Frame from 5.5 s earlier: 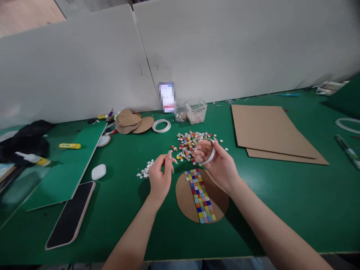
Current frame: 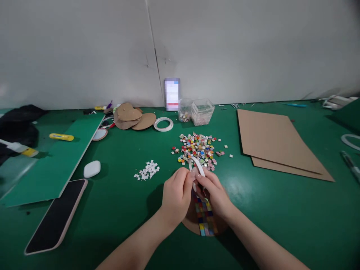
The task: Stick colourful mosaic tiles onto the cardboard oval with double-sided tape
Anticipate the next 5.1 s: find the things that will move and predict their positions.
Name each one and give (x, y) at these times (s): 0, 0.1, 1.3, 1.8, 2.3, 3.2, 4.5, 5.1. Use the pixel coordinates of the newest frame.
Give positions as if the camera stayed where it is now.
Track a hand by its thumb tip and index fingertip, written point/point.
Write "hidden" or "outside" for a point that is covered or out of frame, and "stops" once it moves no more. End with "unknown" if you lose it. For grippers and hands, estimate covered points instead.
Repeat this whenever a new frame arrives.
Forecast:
white double-sided tape roll: (198, 167) (199, 167) (199, 167) (201, 166) (203, 168) (204, 168) (205, 167) (202, 168)
left hand: (190, 174)/(190, 186) (189, 174)/(190, 185) (190, 174)/(189, 184) (193, 174)/(191, 185) (193, 173)/(196, 182) (194, 174)/(198, 185) (197, 176)/(196, 190) (194, 175)/(192, 193)

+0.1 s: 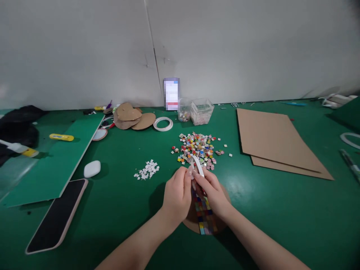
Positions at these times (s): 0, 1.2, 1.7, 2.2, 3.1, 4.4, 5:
left hand: (188, 173)/(190, 184) (189, 174)/(189, 183) (192, 174)/(190, 184) (192, 173)/(196, 181) (193, 174)/(198, 184) (196, 175)/(195, 189) (193, 174)/(191, 192)

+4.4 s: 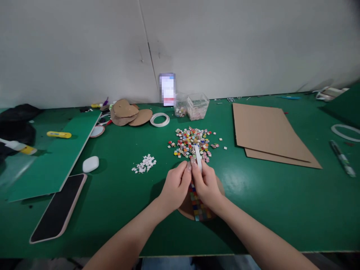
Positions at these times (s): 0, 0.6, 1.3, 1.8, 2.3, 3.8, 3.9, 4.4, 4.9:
left hand: (190, 166)/(189, 179) (187, 165)/(185, 181) (183, 160)/(185, 174) (188, 163)/(190, 169) (183, 162)/(184, 172) (189, 165)/(186, 176) (188, 166)/(186, 177) (185, 165)/(184, 176) (190, 166)/(190, 172)

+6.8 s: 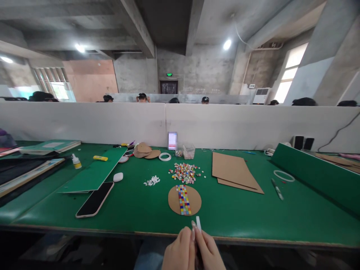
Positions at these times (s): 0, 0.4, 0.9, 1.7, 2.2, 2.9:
white double-sided tape roll: (199, 224) (204, 222) (210, 226) (207, 223) (205, 222) (204, 221)
left hand: (188, 238)/(193, 242) (193, 237)/(196, 241) (193, 236)/(199, 241) (194, 234)/(198, 238) (189, 232)/(194, 226) (189, 229)/(192, 240)

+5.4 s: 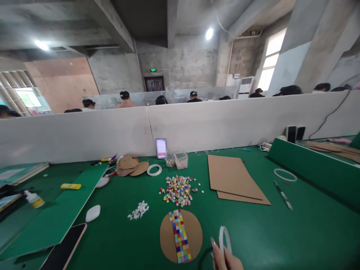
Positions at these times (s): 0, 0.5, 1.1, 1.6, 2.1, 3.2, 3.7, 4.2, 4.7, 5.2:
white double-sided tape roll: hidden hidden (182, 212) (186, 199) (186, 202) (188, 204) stops

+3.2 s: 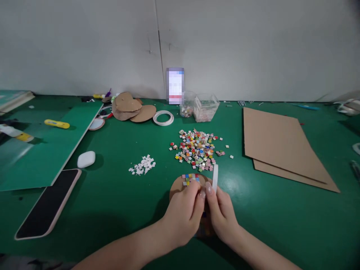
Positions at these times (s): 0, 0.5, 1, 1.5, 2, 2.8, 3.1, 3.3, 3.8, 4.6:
left hand: (202, 193)/(206, 201) (198, 191)/(201, 201) (201, 192)/(204, 199) (197, 192)/(200, 200) (198, 187)/(201, 198) (197, 188)/(195, 198) (196, 189)/(194, 201) (196, 191)/(195, 199) (196, 191)/(197, 199) (202, 191)/(202, 199)
right hand: (206, 187)/(203, 201) (204, 191)/(197, 200) (204, 187)/(202, 199) (201, 193)/(199, 201) (202, 187)/(198, 197) (200, 186)/(196, 193) (199, 188)/(194, 193) (200, 187)/(194, 195) (202, 189)/(197, 199) (204, 183)/(200, 195)

